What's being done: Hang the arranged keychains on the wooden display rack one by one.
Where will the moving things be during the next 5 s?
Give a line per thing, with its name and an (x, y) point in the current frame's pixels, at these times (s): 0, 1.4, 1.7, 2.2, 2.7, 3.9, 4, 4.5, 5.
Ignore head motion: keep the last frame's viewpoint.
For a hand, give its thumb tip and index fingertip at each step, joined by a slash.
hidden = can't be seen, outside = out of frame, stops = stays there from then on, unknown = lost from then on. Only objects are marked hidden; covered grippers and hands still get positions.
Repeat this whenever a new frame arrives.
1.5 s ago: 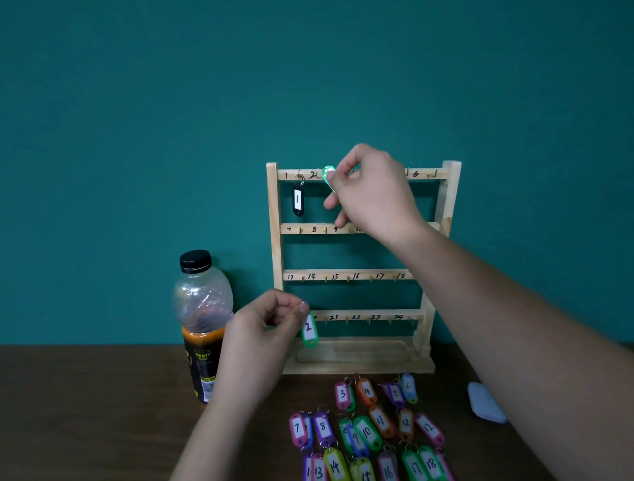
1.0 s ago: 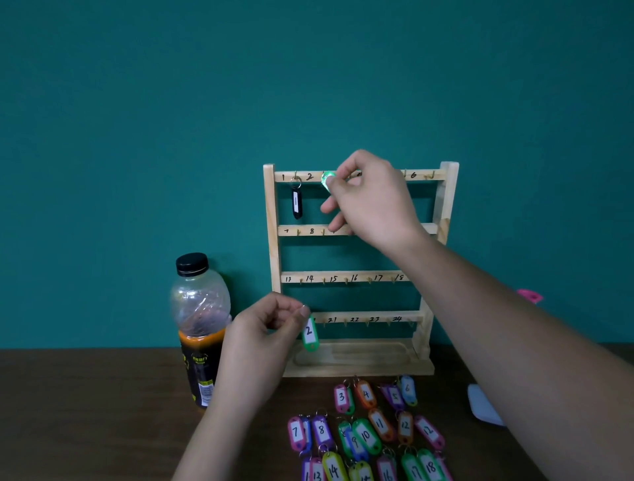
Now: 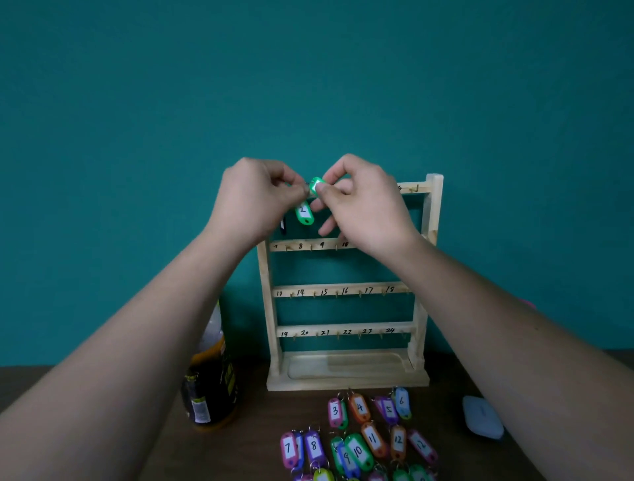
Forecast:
green keychain number 2: (316, 187) (308, 229) hidden hidden hidden hidden hidden hidden hidden
pink keychain number 3: (335, 412) (335, 412) (335, 412) (335, 412) (335, 412) (334, 406) (332, 406) (326, 387) (338, 357)
green keychain number 3: (344, 415) (344, 415) (344, 415) (344, 415) (344, 415) hidden hidden (327, 406) (318, 384)
left hand: (307, 185)/(301, 190) (309, 179)/(306, 177) (308, 177)/(304, 176) (302, 187)/(303, 184) (299, 282)/(300, 280) (329, 413)/(334, 399) (329, 411)/(332, 399) (327, 393)/(322, 382) (319, 364)/(320, 338)
right hand: (323, 183)/(326, 188) (317, 196)/(315, 210) (321, 196)/(316, 209) (317, 205)/(316, 218) (340, 291)/(341, 296) (328, 410)/(348, 417) (329, 411)/(346, 417) (323, 399)/(331, 396) (334, 364)/(335, 371)

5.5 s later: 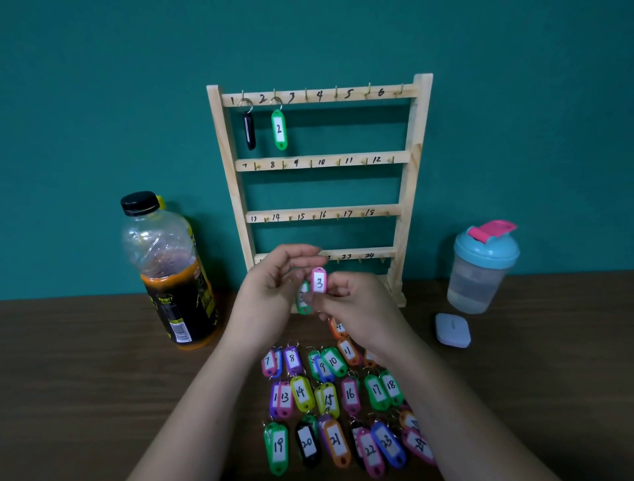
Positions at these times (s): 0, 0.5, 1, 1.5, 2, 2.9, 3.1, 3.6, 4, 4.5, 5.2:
pink keychain number 3: (319, 282) (342, 252) (343, 184) (328, 79) (335, 98) (322, 88) (316, 95) (313, 119) (311, 127) stops
green keychain number 3: (304, 298) (326, 267) (327, 200) (314, 98) (310, 113) (310, 113) (310, 113) hidden hidden hidden hidden
left hand: (298, 276)/(312, 256) (318, 250)/(323, 261) (312, 182)/(311, 181) (299, 71)/(304, 62) (295, 82)/(300, 78) (312, 67)/(313, 56) (301, 80)/(304, 70) (302, 86)/(298, 84) (287, 135)/(288, 136) (313, 276)/(316, 277) (324, 315)/(325, 318)
right hand: (307, 296)/(307, 293) (330, 265)/(330, 264) (330, 200)/(331, 203) (313, 98)/(317, 111) (323, 112)/(321, 127) (315, 100)/(307, 133) (320, 93)/(306, 141) (313, 114)/(305, 164) (346, 177)/(341, 213) (352, 278)/(355, 294) (336, 315)/(344, 321)

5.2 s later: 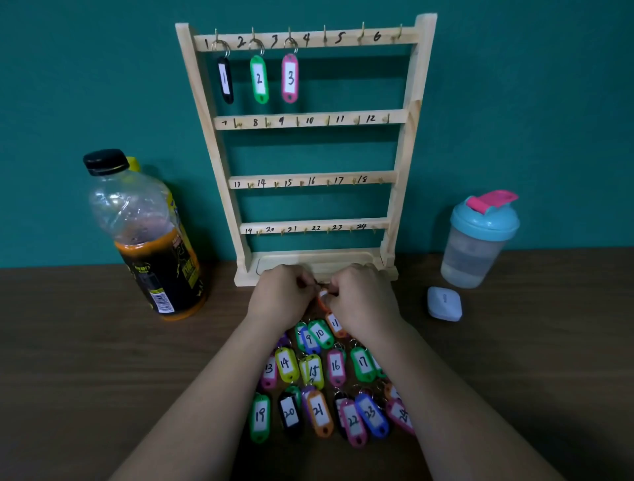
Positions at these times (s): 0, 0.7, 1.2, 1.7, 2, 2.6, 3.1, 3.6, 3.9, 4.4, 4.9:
orange keychain number 4: (325, 300) (332, 242) (335, 206) (329, 116) (316, 75) (321, 84) (311, 78) (298, 80) (300, 100) (310, 66) (326, 63)
red keychain number 4: hidden hidden hidden (318, 137) (321, 110) (339, 51) (327, 24) (328, 36) (321, 34) (331, 60) (331, 60)
left hand: (313, 287)/(314, 291) (304, 238)/(309, 240) (316, 187)/(317, 191) (317, 104)/(315, 103) (316, 76)/(318, 74) (308, 55)/(308, 57) (306, 41)/(316, 28) (304, 42)/(322, 11) (298, 62)/(314, 64) (308, 16)/(301, 7) (327, 18)/outside
right hand: (325, 288)/(333, 293) (314, 249)/(319, 246) (338, 228)/(322, 183) (340, 124)/(321, 125) (330, 101)/(317, 105) (337, 23)/(336, 62) (339, 10)/(333, 49) (340, 27)/(340, 54) (347, 38)/(337, 59) (308, 6)/(329, 57) (335, 55)/(334, 83)

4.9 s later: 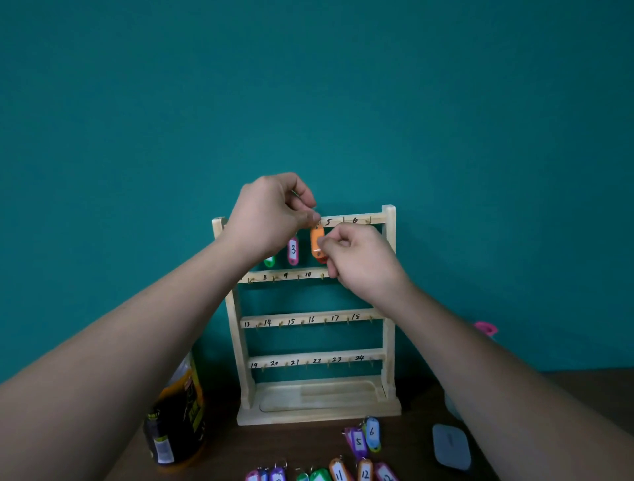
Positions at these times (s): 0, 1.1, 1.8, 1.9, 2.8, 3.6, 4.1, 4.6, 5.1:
purple keychain number 5: (359, 442) (359, 442) (355, 443) (355, 443) (360, 447) (354, 436) (331, 332) (346, 239) (343, 236)
pink keychain number 5: (351, 439) (351, 439) (351, 439) (351, 439) hidden (323, 408) (315, 370) (346, 338) (340, 342)
left hand: (317, 217)/(309, 209) (310, 323)/(312, 320) (337, 430)/(348, 417) (336, 430)/(349, 420) (330, 408)/(327, 410) (322, 388)/(323, 394) (305, 350)/(307, 353) (325, 328)/(325, 330) (324, 328)/(322, 328)
right hand: (324, 238)/(324, 256) (346, 348)/(344, 354) (365, 437)/(357, 442) (365, 439)/(357, 446) (362, 422)/(357, 418) (351, 410)/(345, 417) (338, 307)/(336, 314) (349, 213)/(346, 222) (352, 209)/(349, 222)

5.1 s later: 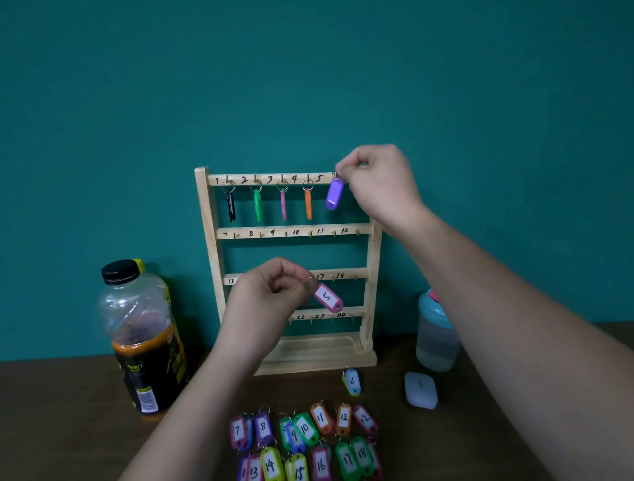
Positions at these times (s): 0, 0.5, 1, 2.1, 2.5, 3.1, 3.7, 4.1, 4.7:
pink keychain number 5: (328, 297) (330, 250) (327, 192) (335, 204) stops
light blue keychain number 6: (353, 382) (353, 382) (353, 382) (353, 382) (353, 377) (347, 378) (341, 377) (322, 330) (328, 329)
yellow keychain number 6: (345, 380) (345, 380) (345, 380) (345, 380) hidden hidden hidden (352, 338) (361, 294)
left hand: (313, 282)/(311, 282) (324, 229)/(323, 231) (332, 160)/(334, 167) (317, 273)/(318, 264) (321, 354)/(322, 349) (328, 379)/(324, 363) (330, 378)/(328, 377) (324, 341)/(313, 339) (323, 335)/(310, 330)
right hand: (345, 166)/(340, 179) (351, 179)/(341, 186) (362, 205)/(352, 198) (356, 329)/(356, 335) (345, 376)/(359, 372) (349, 382)/(355, 371) (346, 382)/(346, 373) (354, 341)/(349, 323) (359, 295)/(350, 282)

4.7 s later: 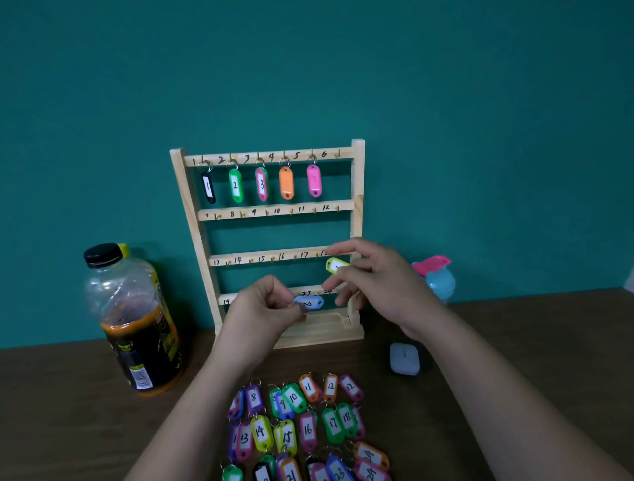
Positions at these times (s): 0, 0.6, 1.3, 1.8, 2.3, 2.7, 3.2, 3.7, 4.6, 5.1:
light blue keychain number 6: (308, 303) (342, 274) (336, 170) (325, 167) (336, 158) (349, 158) (343, 170) (344, 171) (345, 178) (345, 178)
yellow keychain number 6: (337, 266) (355, 242) (367, 157) (359, 154) (365, 161) (371, 168) (371, 168) (371, 168) hidden hidden
left hand: (305, 309)/(293, 304) (342, 254)/(342, 263) (349, 148)/(338, 161) (333, 143)/(327, 151) (350, 140)/(336, 132) (335, 145)/(340, 143) (335, 148)/(344, 146) (331, 149)/(331, 131) (311, 205)/(312, 203) (254, 331)/(251, 332)
right hand: (338, 268)/(329, 256) (359, 243)/(356, 240) (357, 164)/(361, 167) (351, 161)/(351, 165) (343, 145)/(345, 150) (356, 160)/(360, 162) (352, 172)/(354, 173) (351, 169)/(353, 170) (358, 237)/(357, 241) (310, 326)/(311, 329)

